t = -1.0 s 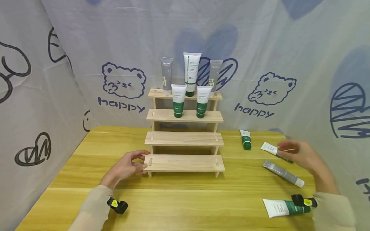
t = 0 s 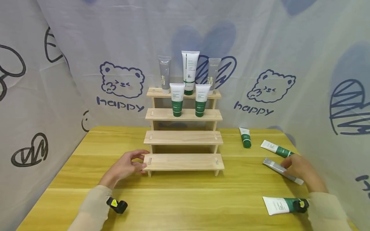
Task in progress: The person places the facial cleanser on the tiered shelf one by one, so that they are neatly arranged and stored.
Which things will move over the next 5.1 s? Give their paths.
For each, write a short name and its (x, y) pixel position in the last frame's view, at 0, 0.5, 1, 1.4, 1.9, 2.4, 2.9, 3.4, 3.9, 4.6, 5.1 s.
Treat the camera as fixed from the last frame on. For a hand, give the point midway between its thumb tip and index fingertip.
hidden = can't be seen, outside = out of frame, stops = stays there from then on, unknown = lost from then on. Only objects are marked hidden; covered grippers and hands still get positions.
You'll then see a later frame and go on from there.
gray facial cleanser tube: (282, 171) (281, 171) (283, 170) (277, 161) (269, 153) (254, 145) (246, 139) (238, 134) (229, 129) (219, 127) (211, 123)
right hand: (276, 167) (275, 168) (275, 165) (271, 157) (262, 150) (251, 143) (243, 138) (235, 133) (228, 128) (218, 126) (211, 122)

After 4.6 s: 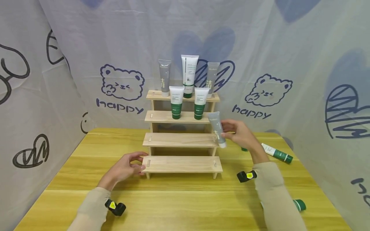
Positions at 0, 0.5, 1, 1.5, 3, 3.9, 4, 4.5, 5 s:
gray facial cleanser tube: (217, 129) (210, 125) (200, 124) (192, 124) (188, 125) stops
right hand: (217, 128) (209, 125) (200, 123) (193, 124) (189, 125) (189, 125) (189, 125) (192, 124) (224, 121)

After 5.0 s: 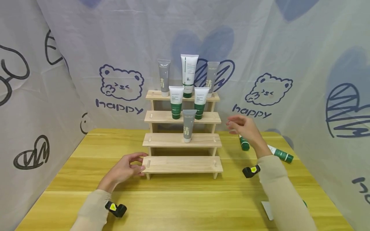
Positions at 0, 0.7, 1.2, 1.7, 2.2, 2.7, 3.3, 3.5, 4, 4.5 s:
white and green cleanser tube: (244, 142) (244, 142) (244, 142) (242, 140) (240, 140) (239, 129) (234, 127) (233, 126) (229, 128) (222, 132)
right hand: (224, 121) (242, 133) (242, 137) (242, 139) (239, 141) (237, 132) (234, 130) (233, 130) (229, 132) (222, 135)

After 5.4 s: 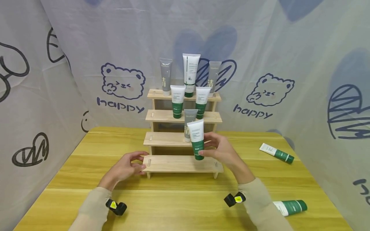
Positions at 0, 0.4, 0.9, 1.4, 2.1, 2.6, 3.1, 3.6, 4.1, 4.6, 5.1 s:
white and green cleanser tube: (197, 140) (188, 143) (177, 147) (165, 149) (163, 152) stops
right hand: (198, 143) (188, 146) (177, 149) (167, 151) (164, 153) (164, 153) (163, 154) (164, 154) (181, 154) (214, 160) (244, 173)

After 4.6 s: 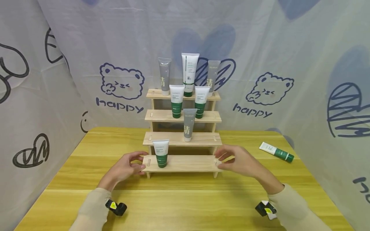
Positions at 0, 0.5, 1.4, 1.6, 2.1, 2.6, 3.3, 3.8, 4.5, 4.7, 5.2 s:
white and green cleanser tube: (272, 213) (272, 213) (272, 213) (272, 213) (286, 209) (284, 206) (255, 177) (236, 166) (220, 162) (218, 161) (210, 157)
right hand: (214, 159) (244, 172) (277, 190) (278, 193) (282, 200) (278, 200) (249, 176) (232, 166) (219, 162) (216, 161) (209, 156)

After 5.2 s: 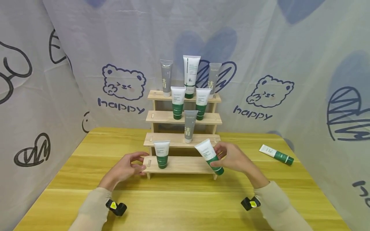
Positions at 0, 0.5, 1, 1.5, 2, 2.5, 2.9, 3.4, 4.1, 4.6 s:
white and green cleanser tube: (210, 158) (204, 156) (198, 154) (189, 154) stops
right hand: (209, 157) (203, 156) (196, 153) (188, 152) (187, 152) (186, 153) (185, 154) (194, 153) (251, 138) (269, 144)

